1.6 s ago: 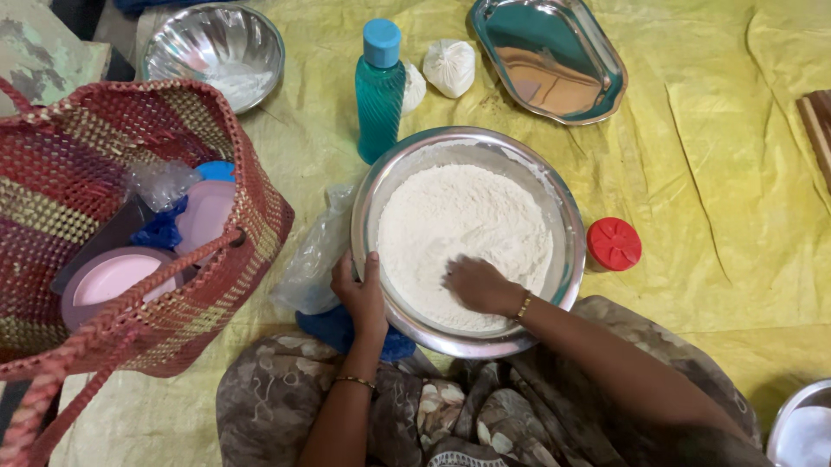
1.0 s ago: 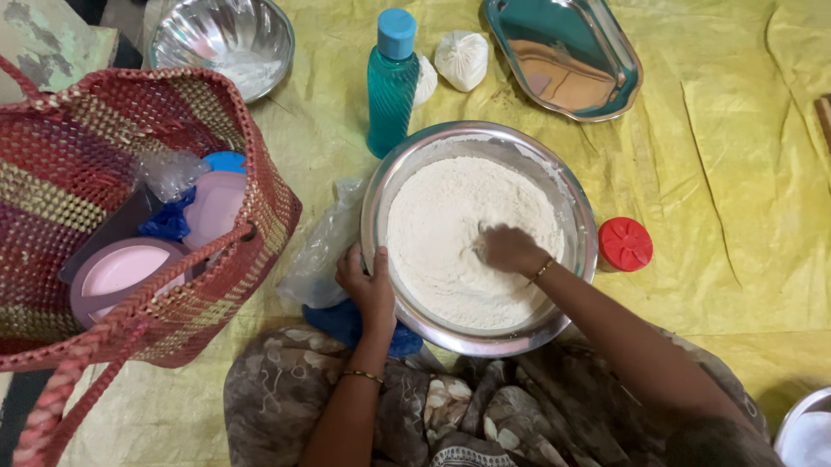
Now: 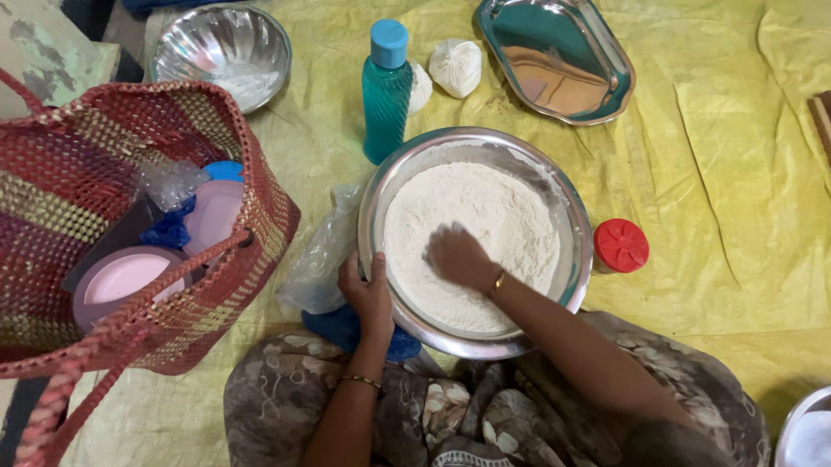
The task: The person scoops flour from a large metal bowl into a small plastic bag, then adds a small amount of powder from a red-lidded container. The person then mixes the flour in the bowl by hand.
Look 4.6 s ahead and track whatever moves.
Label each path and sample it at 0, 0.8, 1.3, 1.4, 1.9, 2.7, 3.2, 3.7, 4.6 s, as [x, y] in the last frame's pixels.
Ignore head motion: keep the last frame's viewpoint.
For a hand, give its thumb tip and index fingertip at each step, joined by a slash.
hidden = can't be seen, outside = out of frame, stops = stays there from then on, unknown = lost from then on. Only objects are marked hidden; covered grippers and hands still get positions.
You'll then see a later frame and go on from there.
right hand: [425, 255]/[438, 253] [489, 211]/[490, 193] [450, 266]/[433, 260] [466, 283]/[457, 275] [481, 300]/[476, 299] [470, 267]/[480, 274] [481, 281]/[454, 274] [444, 229]/[455, 233] [431, 241]/[435, 240]

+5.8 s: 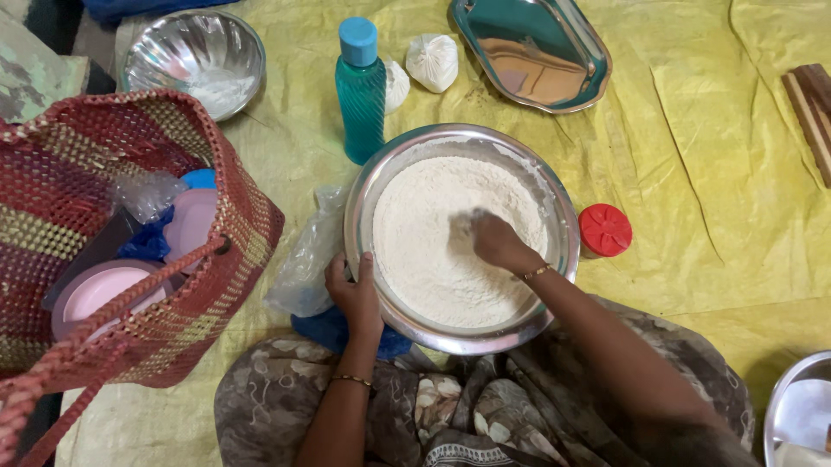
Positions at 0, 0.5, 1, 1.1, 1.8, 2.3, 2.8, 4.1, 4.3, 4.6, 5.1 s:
right hand: [468, 227]/[468, 222] [420, 271]/[410, 259] [485, 208]/[485, 196] [498, 218]/[483, 217] [428, 242]/[419, 225] [498, 256]/[498, 257] [443, 225]/[438, 218] [474, 240]/[482, 241] [460, 267]/[468, 267] [464, 225]/[465, 208] [424, 251]/[416, 243]

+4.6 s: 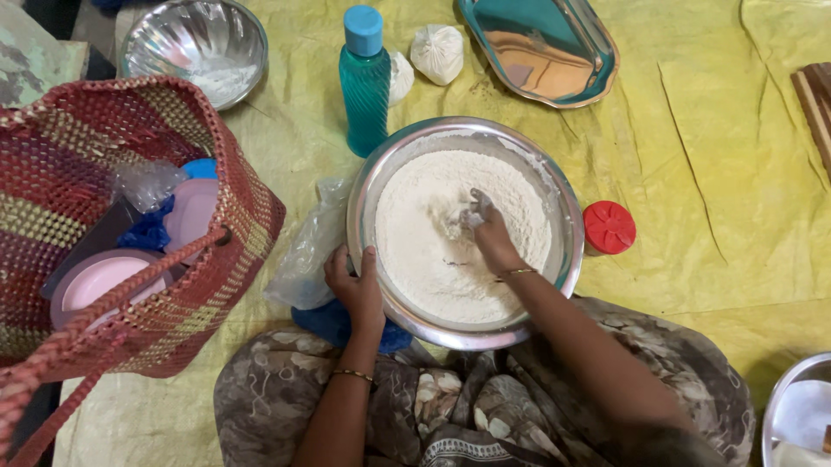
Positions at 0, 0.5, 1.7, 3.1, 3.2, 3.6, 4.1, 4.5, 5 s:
right hand: [466, 223]/[468, 206] [426, 248]/[417, 240] [438, 227]/[419, 203] [444, 224]/[430, 201] [442, 255]/[408, 233] [473, 270]/[485, 277] [470, 237]/[473, 237] [459, 224]/[459, 216] [459, 267]/[453, 265]

